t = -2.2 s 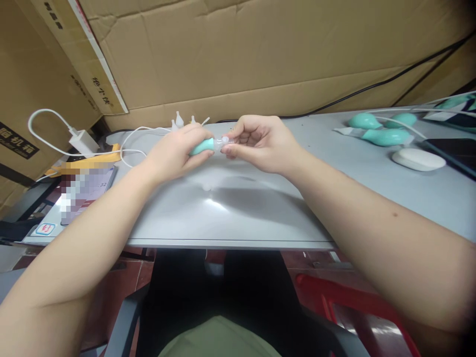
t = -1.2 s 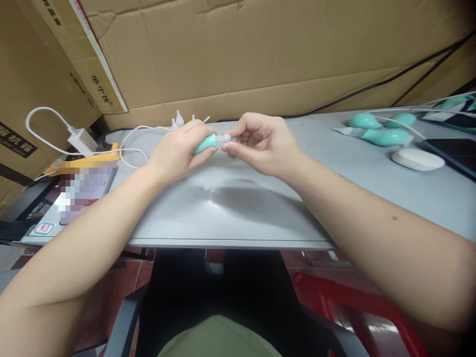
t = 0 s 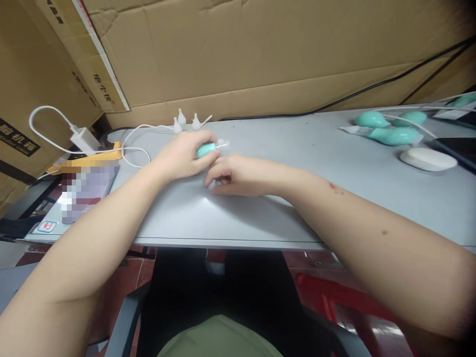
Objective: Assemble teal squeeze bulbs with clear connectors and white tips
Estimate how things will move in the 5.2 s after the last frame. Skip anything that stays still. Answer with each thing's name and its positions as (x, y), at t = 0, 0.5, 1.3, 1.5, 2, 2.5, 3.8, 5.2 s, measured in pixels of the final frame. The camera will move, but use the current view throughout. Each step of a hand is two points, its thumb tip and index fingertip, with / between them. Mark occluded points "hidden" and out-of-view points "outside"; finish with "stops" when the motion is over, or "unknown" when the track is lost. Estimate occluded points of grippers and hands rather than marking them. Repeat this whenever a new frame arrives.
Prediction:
teal squeeze bulb: (205, 150) (162, 114) (195, 145) (196, 146) (197, 146) (196, 147) (196, 149) (197, 151)
clear connector: (221, 146) (176, 95) (212, 139) (214, 140) (215, 141) (215, 141) (215, 144) (215, 146)
white nozzle tip: (211, 184) (227, 148) (231, 138) (232, 137) (231, 138) (229, 140) (226, 143) (226, 146)
left hand: (213, 152)/(211, 151) (179, 102)/(174, 106) (213, 147)/(211, 142) (213, 148)/(213, 145) (216, 148)/(214, 144) (216, 148)/(213, 145) (209, 149)/(211, 142) (217, 151)/(209, 147)
right hand: (213, 191)/(207, 193) (217, 155)/(221, 144) (217, 150)/(226, 131) (217, 151)/(227, 133) (216, 152)/(225, 137) (218, 152)/(217, 139) (220, 148)/(217, 148) (219, 152)/(220, 158)

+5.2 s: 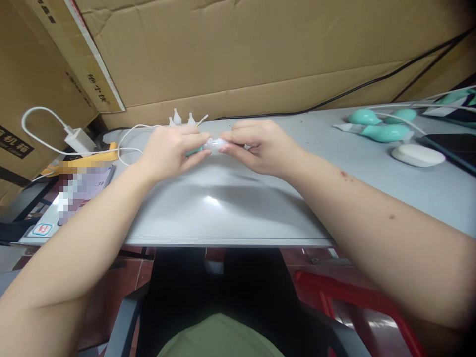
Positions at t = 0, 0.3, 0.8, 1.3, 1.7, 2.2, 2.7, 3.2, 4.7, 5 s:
teal squeeze bulb: (193, 151) (195, 150) (199, 147) (214, 146) (212, 146) (212, 146) (212, 146) (208, 148) (207, 141) (232, 131)
clear connector: (211, 145) (212, 147) (214, 137) (216, 129) (214, 131) (214, 131) (214, 131) (208, 137) (217, 128) (242, 117)
white nozzle tip: (221, 145) (220, 147) (228, 130) (219, 117) (215, 121) (215, 121) (215, 121) (208, 128) (226, 113) (255, 106)
left hand: (213, 150)/(205, 147) (212, 152)/(204, 148) (224, 145)/(224, 147) (181, 105)/(179, 104) (166, 96)/(167, 104) (156, 95)/(163, 110) (162, 100)/(165, 114) (178, 135)/(174, 124) (209, 145)/(204, 153) (224, 138)/(226, 143)
right hand: (215, 151)/(216, 157) (212, 150)/(222, 161) (204, 140)/(211, 140) (208, 133)/(231, 128) (228, 90)/(233, 107) (253, 67)/(239, 111) (240, 74)/(236, 119) (202, 146)/(204, 145) (213, 118)/(216, 130) (237, 107)/(237, 122)

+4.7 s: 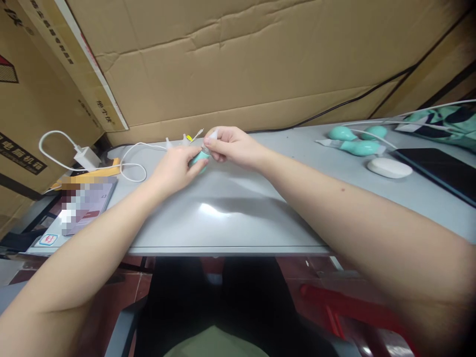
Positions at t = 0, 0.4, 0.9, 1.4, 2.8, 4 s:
teal squeeze bulb: (199, 158) (221, 149) (220, 155) (220, 172) (210, 164) (210, 164)
clear connector: (207, 147) (228, 138) (230, 139) (233, 139) (208, 152) (223, 177)
white nozzle tip: (213, 136) (238, 129) (237, 134) (234, 132) (232, 144) (214, 187)
left hand: (202, 160)/(198, 167) (216, 154)/(218, 158) (223, 155)/(227, 160) (225, 167)/(227, 169) (214, 152)/(214, 157) (177, 125)/(181, 125)
right hand: (201, 142)/(207, 148) (222, 132)/(225, 141) (219, 132)/(226, 143) (227, 124)/(235, 140) (211, 154)/(227, 154) (188, 153)/(188, 148)

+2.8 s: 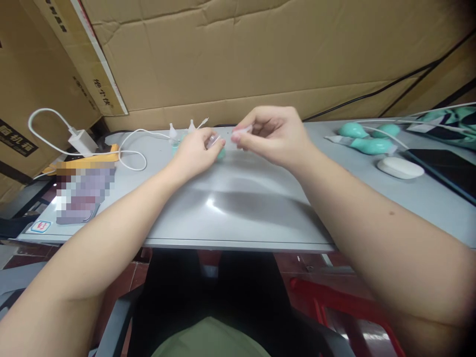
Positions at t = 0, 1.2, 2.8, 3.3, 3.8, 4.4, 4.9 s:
teal squeeze bulb: hidden (190, 152) (205, 160) stops
clear connector: (214, 141) (229, 169) stops
white nozzle tip: (242, 132) (218, 179) stops
clear connector: hidden hidden (212, 143) (207, 130) (194, 162) (196, 169) (196, 169)
white nozzle tip: (191, 127) hidden (224, 133) (220, 127) (211, 155) (203, 180) (203, 180)
left hand: (219, 142)/(219, 147) (182, 110)/(185, 111) (206, 153)/(204, 151) (208, 132)/(197, 145) (193, 169)/(182, 168) (173, 135)/(158, 134) unknown
right hand: (219, 142)/(235, 143) (191, 143)/(192, 136) (205, 146)/(214, 140) (208, 124)/(211, 131) (208, 179)/(204, 182) (207, 161)/(216, 161) (210, 151)/(215, 158)

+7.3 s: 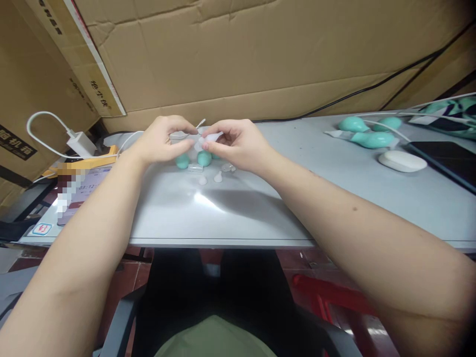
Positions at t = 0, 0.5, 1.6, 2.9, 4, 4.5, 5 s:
teal squeeze bulb: hidden hidden (212, 133) (195, 138) (165, 160) (169, 161) (169, 161)
clear connector: (200, 143) (200, 136) (185, 189) stops
white nozzle tip: (212, 138) (211, 135) (217, 171) stops
white nozzle tip: hidden hidden hidden hidden (229, 132) (224, 132) (218, 135)
left hand: (196, 145)/(197, 139) (208, 140)/(202, 143) (199, 150)/(186, 155) (220, 146)/(203, 147) (169, 157)/(164, 153) (185, 141)/(183, 134) (208, 148)/(200, 151)
right hand: (194, 147)/(200, 144) (197, 136)/(200, 141) (211, 133)/(209, 125) (188, 123)/(224, 129) (193, 144)/(216, 141) (194, 135)/(211, 139) (187, 141)/(218, 138)

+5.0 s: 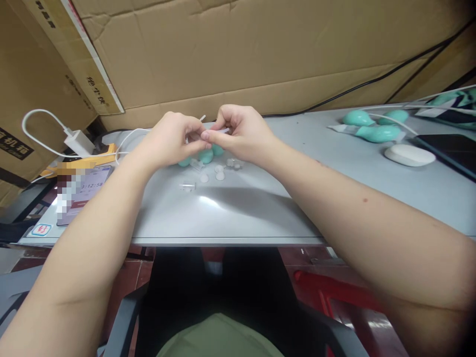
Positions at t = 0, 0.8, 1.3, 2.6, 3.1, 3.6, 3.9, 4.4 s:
clear connector: (206, 133) (198, 132) (203, 128) (206, 132) (205, 129) (199, 144) (198, 157) (189, 162)
white nozzle tip: (220, 131) (208, 166) stops
left hand: (209, 145)/(201, 148) (200, 145)/(201, 134) (208, 135)/(202, 126) (216, 138)/(205, 136) (216, 133)/(206, 129) (215, 150)/(200, 144) (207, 164)/(198, 156) (191, 173)/(190, 165)
right hand: (188, 138)/(219, 134) (207, 164)/(212, 162) (202, 133)/(211, 135) (207, 141)/(217, 137) (202, 129)/(211, 133) (192, 150)/(209, 147) (199, 162)/(209, 160) (220, 160)/(227, 161)

